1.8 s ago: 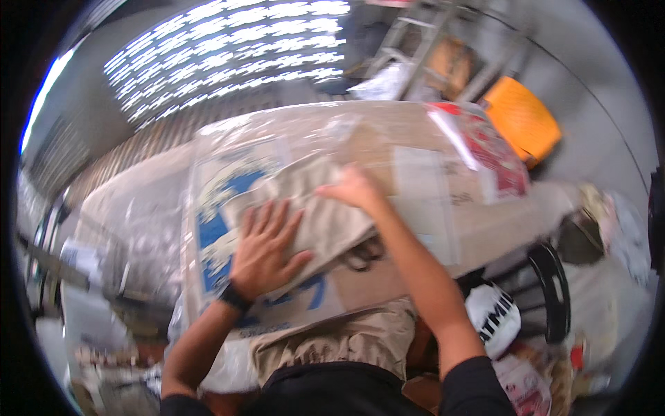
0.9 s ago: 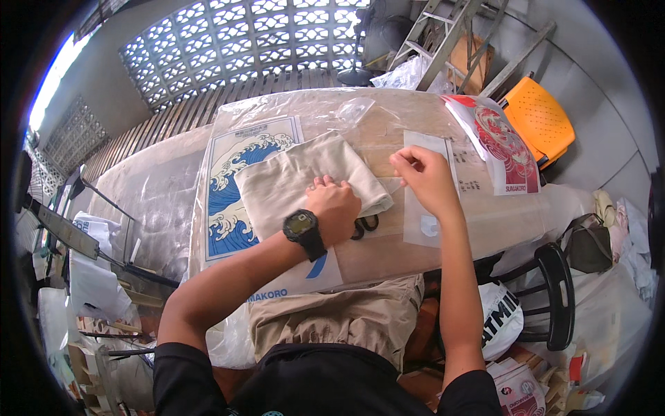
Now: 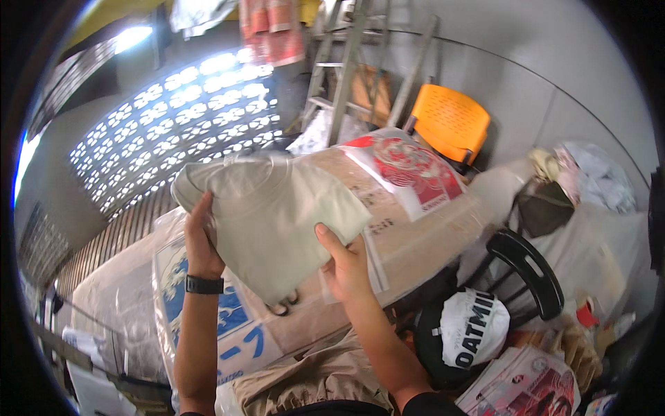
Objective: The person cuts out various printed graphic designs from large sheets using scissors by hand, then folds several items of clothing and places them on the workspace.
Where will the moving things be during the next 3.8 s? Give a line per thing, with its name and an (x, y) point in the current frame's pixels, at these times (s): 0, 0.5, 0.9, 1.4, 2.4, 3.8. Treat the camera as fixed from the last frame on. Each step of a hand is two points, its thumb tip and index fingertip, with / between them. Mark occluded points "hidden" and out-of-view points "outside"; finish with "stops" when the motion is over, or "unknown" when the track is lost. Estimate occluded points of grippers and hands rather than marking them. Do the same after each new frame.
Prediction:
folded beige T-shirt: (272, 220) (394, 147) (407, 154) (395, 154) stops
black-handled scissors: (281, 302) (281, 302) (281, 302) (281, 302) (281, 302) (403, 321)
large blue wave print sheet: (220, 307) (220, 307) (220, 307) (212, 306) (208, 302) (192, 311)
translucent sheet with dark stripe: (366, 265) (366, 265) (366, 265) (366, 265) (366, 265) (315, 262)
left hand: (206, 191)/(223, 182) (274, 124)/(267, 124) (156, 203)/(172, 203) (165, 322)/(154, 312) (180, 344)/(159, 327) (337, 291)/(322, 283)
right hand: (320, 229)/(326, 209) (427, 141)/(426, 140) (437, 156)/(442, 157) (355, 233)/(355, 233) (312, 301)/(316, 292) (396, 343)/(402, 312)

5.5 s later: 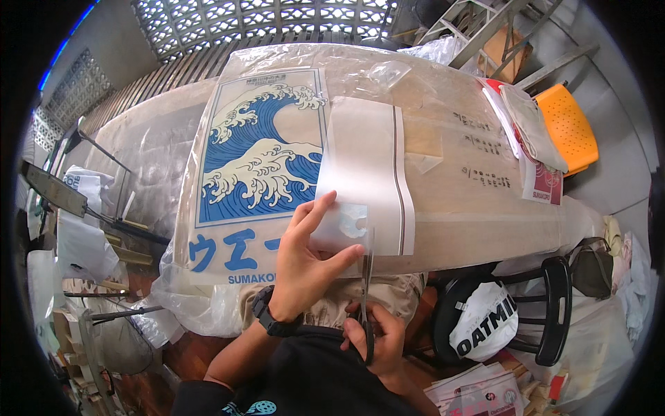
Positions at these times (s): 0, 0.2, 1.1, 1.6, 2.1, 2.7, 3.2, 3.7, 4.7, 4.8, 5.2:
black-handled scissors: (365, 302) (366, 300) (365, 302) (364, 303) (364, 302) (365, 300) (366, 298) (368, 291) (405, 242) (371, 235) (340, 285)
translucent sheet with dark stripe: (366, 175) (364, 174) (362, 175) (362, 175) (365, 177) (370, 176) (371, 177) (371, 176) (315, 221) (297, 222) (335, 221)
small wave print cutout: (352, 222) (354, 223) (356, 226) (356, 226) (358, 229) (361, 228) (362, 230) (363, 231) (266, 228) (251, 221) (294, 197)
left hand: (360, 250)/(334, 195) (362, 252)/(336, 194) (362, 256)/(335, 194) (363, 256)/(335, 195) (365, 260)/(338, 197) (366, 262)/(341, 197) (366, 263)/(342, 198) (369, 266)/(346, 198) (248, 239)/(231, 162) (237, 228)/(222, 168) (298, 211)/(294, 178)
right hand: (346, 321)/(348, 311) (345, 320)/(350, 310) (345, 322)/(351, 315) (346, 321)/(350, 315) (346, 317)/(350, 312) (346, 314)/(351, 308) (347, 309)/(352, 304) (350, 301)/(353, 299) (373, 269)/(390, 234) (353, 257)/(367, 222) (328, 329)/(327, 301)

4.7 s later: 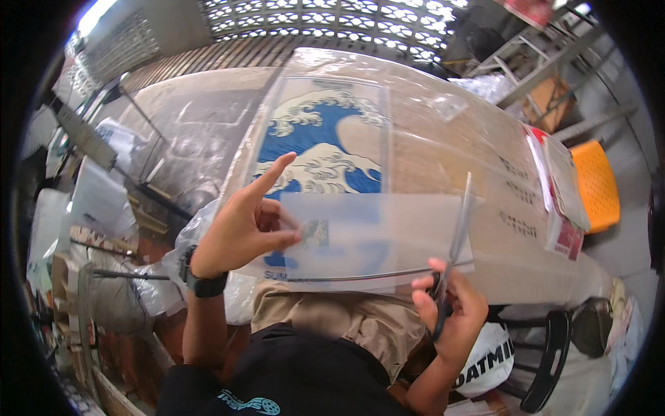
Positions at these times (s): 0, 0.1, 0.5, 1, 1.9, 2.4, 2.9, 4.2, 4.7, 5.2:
black-handled scissors: (447, 272) (419, 261) (381, 306) (385, 304) (381, 303) (382, 303) (382, 303) (385, 303) (386, 300) (396, 285)
translucent sheet with dark stripe: (374, 239) (355, 236) (392, 241) (443, 245) (422, 235) (421, 237) (422, 237) (424, 238) (425, 240) (439, 243)
small wave print cutout: (315, 233) (301, 223) (349, 210) (392, 228) (379, 233) (380, 235) (381, 235) (384, 237) (384, 238) (393, 242)
left hand: (294, 240)/(292, 160) (285, 226)/(280, 164) (350, 224)/(352, 191) (391, 242)/(392, 201) (386, 252)/(377, 203) (386, 253)/(377, 205) (387, 253)/(378, 206) (393, 255)/(382, 207) (393, 257)/(382, 209) (397, 260)/(392, 214)
right hand: (409, 292)/(429, 262) (392, 277)/(411, 246) (355, 340)/(356, 314) (362, 334)/(362, 309) (353, 321)/(364, 309) (354, 321)/(366, 309) (354, 322)/(365, 310) (357, 322)/(367, 312) (360, 317)/(368, 306) (372, 302)/(379, 291)

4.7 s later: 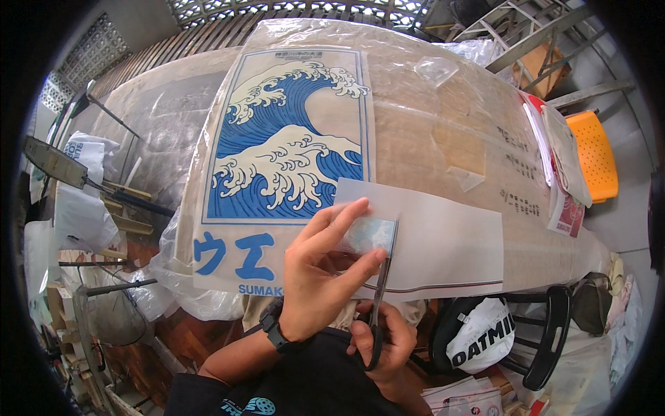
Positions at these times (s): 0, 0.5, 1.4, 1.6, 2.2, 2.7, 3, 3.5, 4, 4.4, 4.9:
black-handled scissors: (378, 300) (389, 284) (468, 258) (457, 292) (406, 295) (406, 292) (408, 292) (409, 294) (410, 294) (413, 292) (418, 285)
translucent sheet with dark stripe: (421, 242) (439, 246) (470, 259) stops
small wave print cutout: (371, 235) (382, 240) (412, 223) (415, 195) (422, 191) (419, 196) (424, 200) (428, 201) (429, 200) (432, 208) (430, 213)
left hand: (383, 257)/(367, 200) (388, 259)/(379, 204) (411, 244)/(389, 170) (416, 229)/(381, 144) (421, 229)/(420, 167) (420, 237)/(417, 173) (422, 241)/(421, 175) (426, 243)/(428, 176) (426, 242)/(428, 176) (425, 248)/(429, 183) (428, 251)/(432, 189)
right hand: (351, 323)/(359, 306) (362, 306)/(369, 290) (427, 262)/(452, 232) (407, 311)/(428, 276) (367, 320)/(382, 289) (366, 315)/(383, 291) (368, 314)/(384, 292) (370, 313)/(386, 295) (372, 311)/(387, 294) (374, 307)/(390, 290) (382, 297)/(398, 281)

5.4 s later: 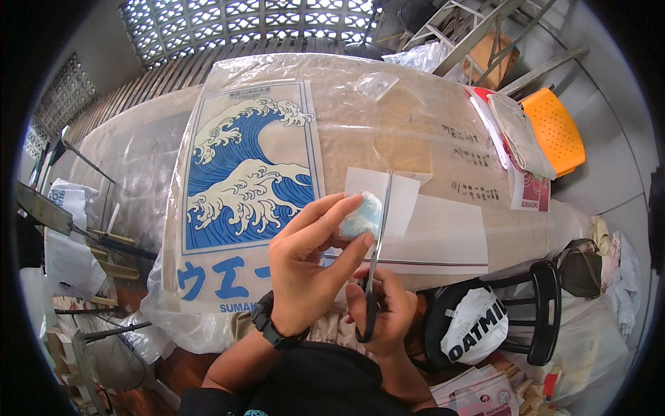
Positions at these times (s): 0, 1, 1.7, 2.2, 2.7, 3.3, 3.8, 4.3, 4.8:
black-handled scissors: (372, 272) (360, 290) (359, 283) (362, 284) (364, 283) (365, 282) (439, 251) (435, 223) (438, 231)
small wave print cutout: (362, 215) (328, 199) (335, 199) (339, 201) (344, 201) (345, 202) (327, 198) (335, 224) (351, 227)
left hand: (365, 241)/(360, 194) (342, 224)/(336, 188) (350, 229)/(332, 180) (351, 232)/(336, 182) (353, 234)/(340, 182) (356, 232)/(344, 184) (338, 217)/(300, 157) (331, 235)/(336, 212) (346, 217)/(352, 199)
right hand: (343, 287)/(355, 272) (330, 321)/(343, 291) (328, 307)/(341, 289) (330, 306)/(341, 288) (334, 304)/(344, 290) (337, 298)/(347, 285) (409, 256)/(445, 225) (446, 245)/(448, 227) (357, 237)/(348, 229)

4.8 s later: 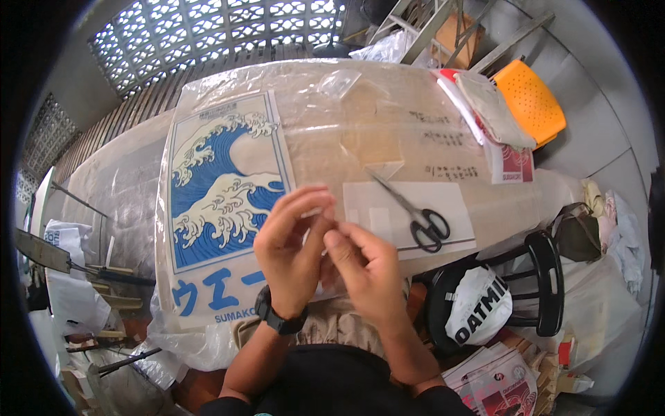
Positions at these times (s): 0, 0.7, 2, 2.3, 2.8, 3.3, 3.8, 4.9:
large blue wave print sheet: (229, 200) (233, 190) (527, 8) (552, 72) (521, 127) (526, 141) (561, 179) (561, 179)
small wave print cutout: (330, 224) (337, 289) (517, 124) (517, 124) hidden hidden hidden hidden
red koi print sheet: (501, 387) (501, 387) (501, 387) (501, 387) (501, 387) (501, 387) (501, 387) (410, 184)
left hand: (324, 214)/(326, 196) (279, 316)/(286, 275) unknown
right hand: (336, 232)/(328, 225) (365, 287)/(363, 271) (519, 197)/(515, 198) (520, 198)/(515, 199) (518, 196)/(514, 197) (510, 178)/(508, 180) (506, 268)/(509, 265) (288, 210)/(300, 193)

